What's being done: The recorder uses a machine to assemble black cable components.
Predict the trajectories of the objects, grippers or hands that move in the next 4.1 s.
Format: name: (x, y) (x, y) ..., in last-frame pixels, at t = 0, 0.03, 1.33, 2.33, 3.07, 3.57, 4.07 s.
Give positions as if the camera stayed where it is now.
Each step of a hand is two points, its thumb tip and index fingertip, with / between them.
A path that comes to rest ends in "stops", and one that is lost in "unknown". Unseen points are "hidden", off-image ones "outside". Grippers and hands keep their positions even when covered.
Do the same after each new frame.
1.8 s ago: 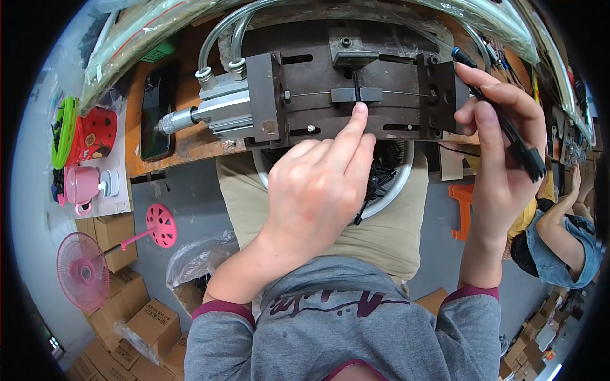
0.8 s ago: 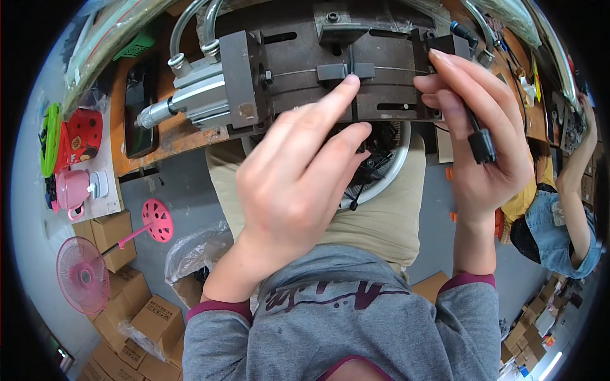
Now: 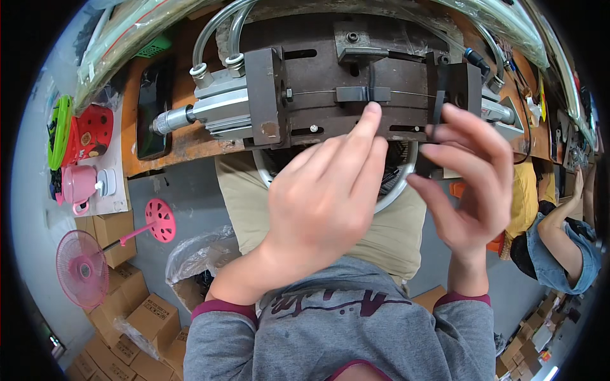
black plastic wand with cap: (437, 119) (422, 119) (280, 200) (312, 201) (292, 203) (300, 205) (306, 209)
black plastic wand with cap: hidden hidden hidden (365, 237) (350, 246) stops
left hand: (366, 162)/(373, 141) (365, 166)/(372, 144) (297, 215)/(301, 198) (349, 204)/(359, 201) (334, 201)/(346, 202) (339, 206)/(350, 206) (344, 214)/(353, 211)
right hand: (415, 176)/(434, 146) (407, 176)/(421, 147) (393, 181)/(392, 172) (379, 277)/(380, 257) (370, 291)/(374, 277) (369, 282)/(369, 267) (366, 280)/(368, 266)

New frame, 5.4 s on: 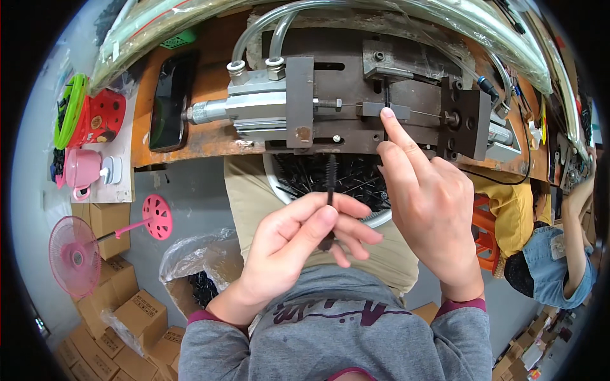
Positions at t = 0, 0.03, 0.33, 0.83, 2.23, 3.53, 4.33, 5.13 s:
black plastic wand with cap: (330, 200) (332, 203) (340, 224) (336, 234) hidden hidden hidden hidden
black plastic wand with cap: (387, 100) (386, 99) (383, 125) hidden hidden hidden hidden hidden
left hand: (326, 201)/(356, 206) (329, 204)/(358, 212) (335, 226)/(368, 240) (333, 253)/(363, 254) (46, 210)/(49, 191) (322, 289)/(335, 261) (346, 256)/(379, 238) (350, 252)/(381, 228)
right hand: (393, 169)/(391, 155) (394, 169)/(392, 154) (369, 190)/(355, 174) (353, 176)/(336, 185) unknown

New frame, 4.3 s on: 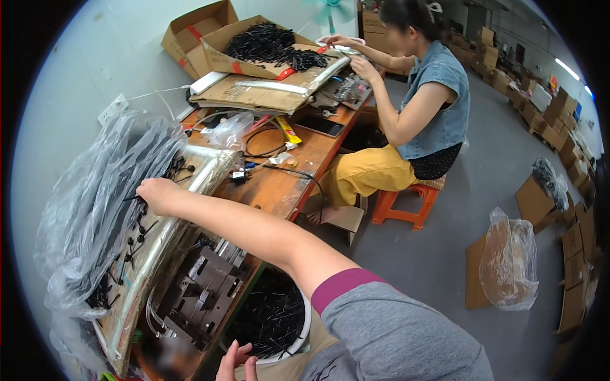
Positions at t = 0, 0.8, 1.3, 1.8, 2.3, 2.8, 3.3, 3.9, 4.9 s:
black plastic wand with cap: hidden hidden hidden hidden hidden (205, 277) (223, 281) (226, 308) (203, 295)
black plastic wand with cap: hidden hidden hidden hidden hidden (235, 284) (247, 297) (254, 300) (221, 294)
left hand: (249, 356)/(234, 340) (247, 354)/(234, 337) (244, 356)/(231, 340) (180, 349)/(163, 338) (190, 343)/(172, 336) (226, 327)/(214, 318) (234, 316)/(223, 310) (250, 322)/(231, 311) (232, 315)/(221, 311)
right hand: (150, 203)/(147, 200) (141, 216)/(136, 206) (136, 232)/(131, 223) (158, 287)/(157, 281) (196, 331)/(180, 321) (220, 298)/(217, 290) (241, 300)/(235, 290) (249, 320)/(242, 314) (245, 315)/(227, 303)

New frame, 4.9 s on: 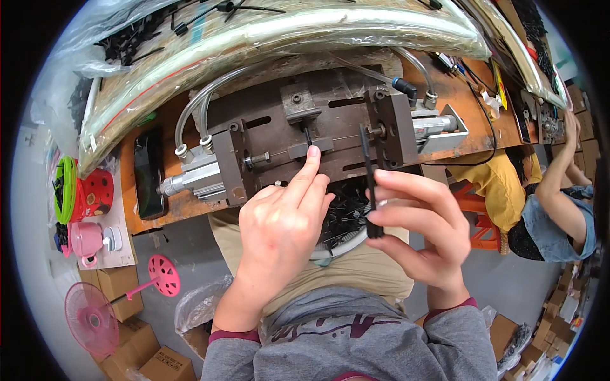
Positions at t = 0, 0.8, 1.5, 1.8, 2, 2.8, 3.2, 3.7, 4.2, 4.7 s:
black plastic wand with cap: (370, 181) (310, 138) hidden hidden hidden hidden hidden hidden hidden hidden
black plastic wand with cap: hidden hidden (265, 8) (257, 3) outside hidden hidden (308, 150) (307, 140) (308, 172)
black plastic wand with cap: hidden hidden hidden hidden hidden hidden hidden (273, 221) (281, 207) (288, 211)
black plastic wand with cap: hidden hidden hidden hidden hidden hidden hidden (248, 218) (256, 203) (258, 206)
left hand: (325, 198)/(318, 184) (307, 238)/(293, 219) (255, 13)/(254, 2) (232, 7)/outside (230, 10)/(240, 5) (283, 241)/(299, 239) (233, 204)/(238, 180) (270, 228)/(291, 185) (269, 211)/(299, 189) (275, 212)/(298, 193)
right hand: (371, 239)/(378, 211) (332, 201)/(326, 188) (323, 267)/(320, 254) (320, 266)/(319, 251) (322, 237)/(323, 214) (422, 330)/(406, 313) (372, 269)/(381, 248) (334, 210)/(332, 197) (336, 201)/(332, 189) (324, 257)/(314, 244)

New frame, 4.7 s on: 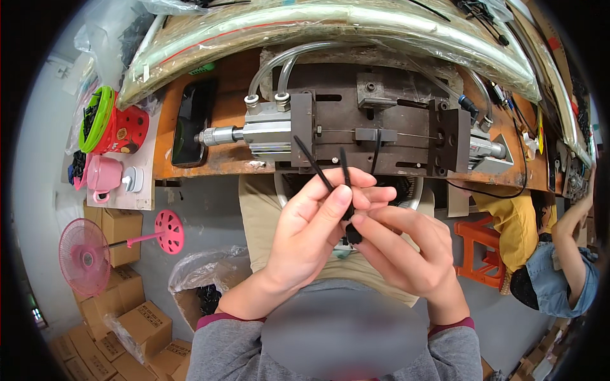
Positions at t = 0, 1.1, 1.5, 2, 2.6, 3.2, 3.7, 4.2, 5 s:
black plastic wand with cap: (347, 186) (357, 230) (359, 231) (359, 231) (377, 129) (374, 133) hidden hidden hidden
black plastic wand with cap: (319, 173) (320, 176) (323, 176) (326, 180) (324, 181) (361, 194) (382, 216) (387, 214) (377, 197)
left hand: (337, 183)/(360, 172) (335, 180)/(359, 195) (340, 183)/(362, 200) (343, 191)/(365, 205) (347, 220)/(344, 157) (345, 257)/(347, 230) (355, 273)/(357, 251) (359, 273)/(364, 250) (362, 247)/(366, 222)
right hand: (365, 241)/(365, 224) (366, 283)/(374, 266) (365, 278)/(373, 261) (365, 277)/(371, 258) (383, 188)/(382, 176) (385, 183)/(374, 166) (412, 163)/(393, 169) (413, 172)/(394, 181) (399, 196)/(399, 172)

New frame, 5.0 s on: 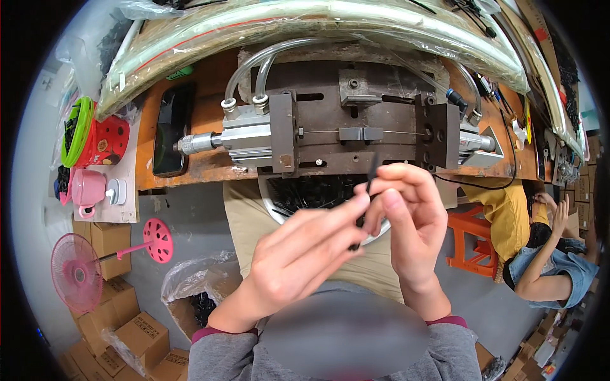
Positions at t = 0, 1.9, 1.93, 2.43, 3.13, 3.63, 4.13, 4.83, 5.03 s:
black plastic wand with cap: hidden outside outside (377, 218) (383, 217) (380, 217) (377, 213) (360, 125) (363, 124)
left hand: (353, 250)/(355, 225) (346, 256)/(350, 213) (340, 250)/(337, 203) (355, 266)/(367, 242) (358, 274)/(364, 254) (356, 273)/(361, 252) (355, 269)/(361, 246) (360, 191)/(362, 171) (360, 188)/(362, 171)
right hand: (389, 197)/(388, 172) (403, 3)/outside (399, 16)/(401, 11) (393, 180)/(378, 185) (411, 170)/(384, 185) (400, 184)/(379, 189) (385, 194)/(369, 196) (402, 206)/(396, 197) (445, 157)/(440, 146)

